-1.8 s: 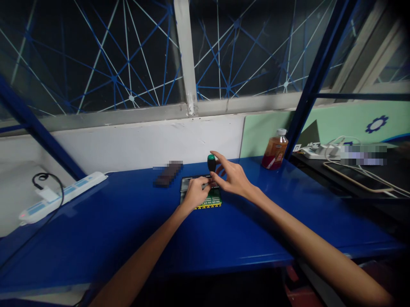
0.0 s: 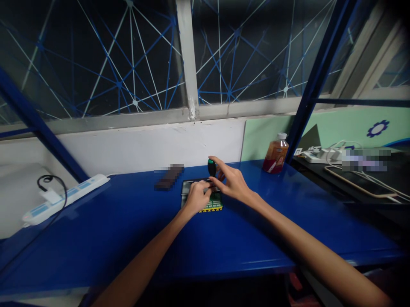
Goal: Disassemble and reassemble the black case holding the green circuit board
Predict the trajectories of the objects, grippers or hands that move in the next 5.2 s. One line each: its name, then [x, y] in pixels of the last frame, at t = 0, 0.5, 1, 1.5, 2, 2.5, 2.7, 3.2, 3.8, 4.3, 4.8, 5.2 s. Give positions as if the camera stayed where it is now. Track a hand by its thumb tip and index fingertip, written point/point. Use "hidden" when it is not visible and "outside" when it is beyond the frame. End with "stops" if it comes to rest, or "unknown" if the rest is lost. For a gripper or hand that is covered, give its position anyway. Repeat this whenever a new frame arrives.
green and black screwdriver: [212, 171] [212, 170] [228, 160] [221, 170] [226, 162] [225, 161] [225, 161] [222, 162] [193, 165] [189, 170] stops
left hand: [212, 188]/[218, 187] [213, 188]/[217, 186] [214, 191]/[217, 191] [217, 193]/[218, 194] [223, 202]/[222, 194] [221, 197]/[221, 197] [220, 196]/[219, 196] [217, 193]/[218, 194] [192, 187]/[196, 186] [192, 190]/[195, 191] [192, 190]/[193, 192] [192, 191]/[192, 193]
right hand: [215, 178]/[211, 158] [215, 178]/[212, 157] [229, 168]/[225, 147] [224, 178]/[216, 158] [226, 170]/[224, 149] [223, 168]/[225, 148] [223, 168]/[225, 147] [220, 172]/[224, 148] [194, 172]/[192, 150] [190, 178]/[187, 157] stops

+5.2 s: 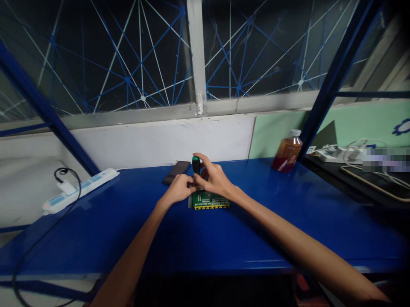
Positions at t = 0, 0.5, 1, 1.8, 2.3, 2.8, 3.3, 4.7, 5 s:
right hand: [198, 177]/[194, 155] [193, 174]/[191, 154] [194, 170]/[187, 158] [194, 174]/[188, 162] [196, 174]/[186, 161] [196, 176]/[186, 164] [194, 174]/[189, 159] [189, 171]/[188, 164] [193, 171]/[187, 163]

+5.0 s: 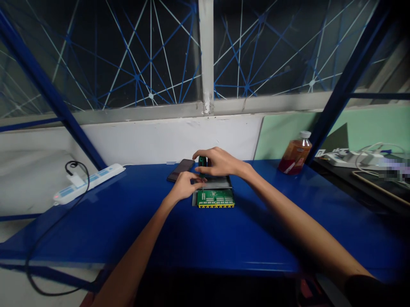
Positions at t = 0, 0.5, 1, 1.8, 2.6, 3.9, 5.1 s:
green and black screwdriver: [202, 164] [207, 163] [204, 162] [201, 166] [203, 165] [246, 174] [243, 172]
left hand: [205, 183]/[206, 184] [206, 183]/[206, 183] [205, 183]/[208, 184] [204, 184]/[208, 184] [202, 184]/[207, 184] [198, 189]/[198, 186] [199, 195]/[198, 194]
right hand: [199, 169]/[193, 161] [199, 166]/[197, 160] [205, 167]/[195, 160] [198, 173]/[196, 165] [202, 174]/[194, 160] [242, 176]/[245, 170] [240, 178]/[242, 168]

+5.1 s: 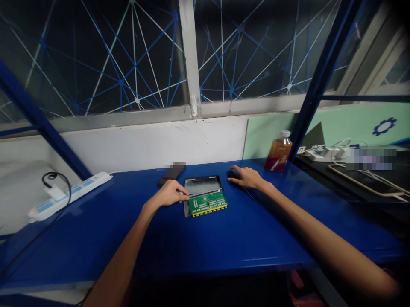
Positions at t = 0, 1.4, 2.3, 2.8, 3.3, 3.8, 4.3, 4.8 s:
green circuit board on black base plate: [207, 203] [206, 195] [203, 187] [204, 186] [203, 186] [203, 189] stops
left hand: [190, 199]/[189, 198] [190, 198]/[191, 200] [186, 192]/[182, 197] [188, 185]/[184, 194] [189, 184]/[184, 193] [188, 186]/[184, 194] [196, 204]/[194, 183] [198, 199]/[196, 183]
right hand: [230, 179]/[231, 169] [221, 196]/[221, 189] [217, 187]/[222, 186] [219, 182]/[224, 186] [218, 181]/[222, 185] [212, 192]/[215, 186] [219, 203]/[219, 177] [230, 193]/[225, 173]

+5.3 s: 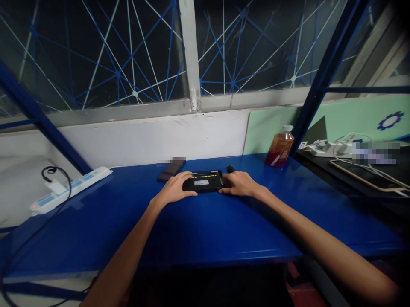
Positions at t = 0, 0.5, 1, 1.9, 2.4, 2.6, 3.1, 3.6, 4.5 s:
green circuit board on black base plate: [202, 182] [202, 183] [201, 184] [203, 187] [200, 192] [200, 192] [201, 187] stops
left hand: [197, 193]/[195, 178] [197, 194]/[196, 177] [194, 195]/[193, 178] [196, 199]/[194, 181] [192, 205]/[192, 185] [192, 205]/[192, 186] [195, 199]/[193, 182] [196, 200]/[194, 182] [188, 200]/[189, 182]
right hand: [221, 192]/[227, 185] [225, 187]/[226, 178] [229, 182]/[226, 182] [220, 182]/[220, 181] [214, 192]/[220, 187] [216, 205]/[218, 186] [217, 198]/[217, 179] [217, 198]/[217, 181] [220, 198]/[219, 179]

